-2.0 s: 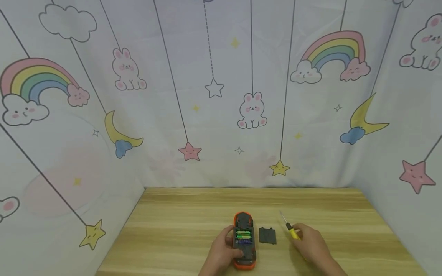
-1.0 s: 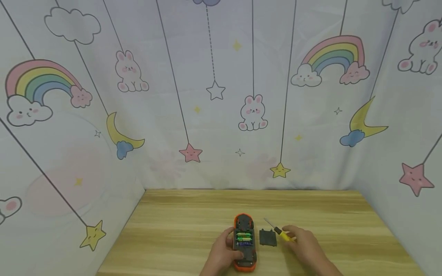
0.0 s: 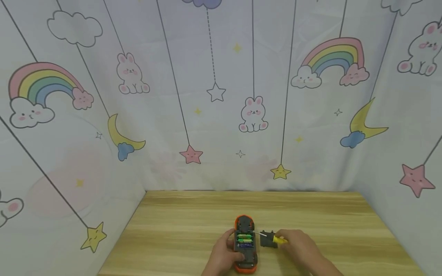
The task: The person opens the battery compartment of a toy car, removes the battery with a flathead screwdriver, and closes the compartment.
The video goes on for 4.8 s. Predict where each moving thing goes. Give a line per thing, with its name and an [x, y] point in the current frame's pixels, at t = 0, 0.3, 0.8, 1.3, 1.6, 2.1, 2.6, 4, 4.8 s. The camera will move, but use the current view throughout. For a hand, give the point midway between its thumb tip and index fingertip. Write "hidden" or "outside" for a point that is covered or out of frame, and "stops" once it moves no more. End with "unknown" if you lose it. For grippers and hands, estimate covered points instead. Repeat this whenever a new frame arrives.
yellow-handled screwdriver: [278, 240] [277, 240] [275, 236] [272, 233] [268, 232] [261, 232] hidden [274, 232] [277, 239]
right hand: [273, 241] [273, 241] [272, 237] [271, 235] [269, 230] [263, 227] [259, 224] [270, 232] [272, 238]

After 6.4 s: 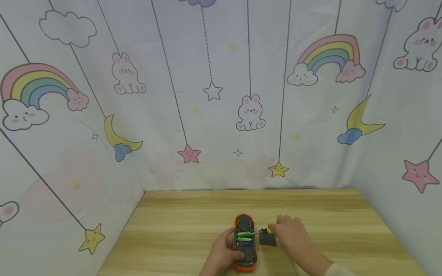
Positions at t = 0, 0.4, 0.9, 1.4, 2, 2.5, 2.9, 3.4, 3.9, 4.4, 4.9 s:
yellow-handled screwdriver: [269, 231] [271, 230] [273, 232] [269, 234] [258, 235] [260, 233] [270, 233] [276, 237] stops
right hand: [270, 231] [271, 230] [270, 233] [269, 234] [262, 232] [263, 229] [269, 232] [272, 237] stops

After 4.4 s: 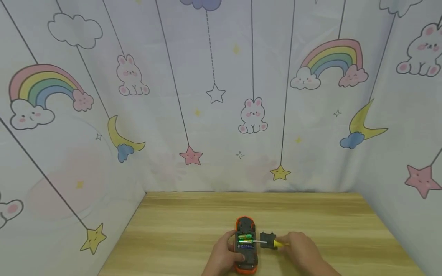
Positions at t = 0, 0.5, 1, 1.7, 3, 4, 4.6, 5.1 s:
yellow-handled screwdriver: [278, 244] [278, 242] [278, 243] [270, 241] [259, 244] [277, 247] stops
right hand: [273, 243] [274, 242] [273, 243] [271, 242] [261, 240] [273, 246] stops

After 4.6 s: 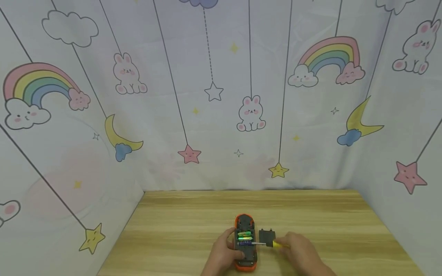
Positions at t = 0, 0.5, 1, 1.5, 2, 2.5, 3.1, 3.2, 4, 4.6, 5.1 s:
yellow-handled screwdriver: [277, 245] [277, 243] [282, 239] [286, 238] [295, 237] [301, 240] [305, 242] [305, 242] [303, 245] [303, 246] [305, 249]
right hand: [272, 245] [272, 242] [278, 239] [281, 237] [290, 237] [295, 239] [300, 242] [300, 242] [298, 246] [297, 241] [285, 231]

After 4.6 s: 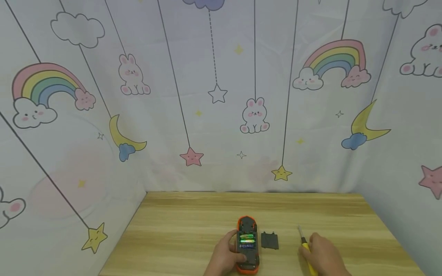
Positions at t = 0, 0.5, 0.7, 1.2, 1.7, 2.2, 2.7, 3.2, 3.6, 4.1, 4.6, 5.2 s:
left hand: [237, 242] [237, 241] [237, 242] [237, 242] [237, 241] [237, 242] [238, 244] [248, 247] stops
right hand: [300, 245] [287, 233] [281, 236] [267, 239] [255, 240] [251, 242] [252, 243] [252, 242] [252, 241] [253, 242] [257, 236] [258, 234]

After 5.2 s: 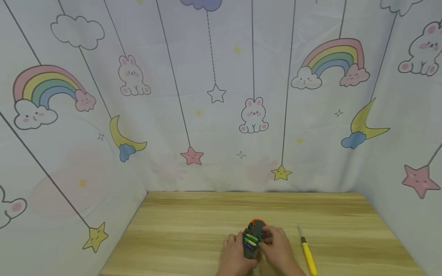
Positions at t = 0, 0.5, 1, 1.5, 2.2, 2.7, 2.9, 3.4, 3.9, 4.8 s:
right hand: [257, 233] [258, 236] [254, 238] [252, 239] [252, 238] [251, 238] [252, 238] [251, 237] [251, 238] [248, 235]

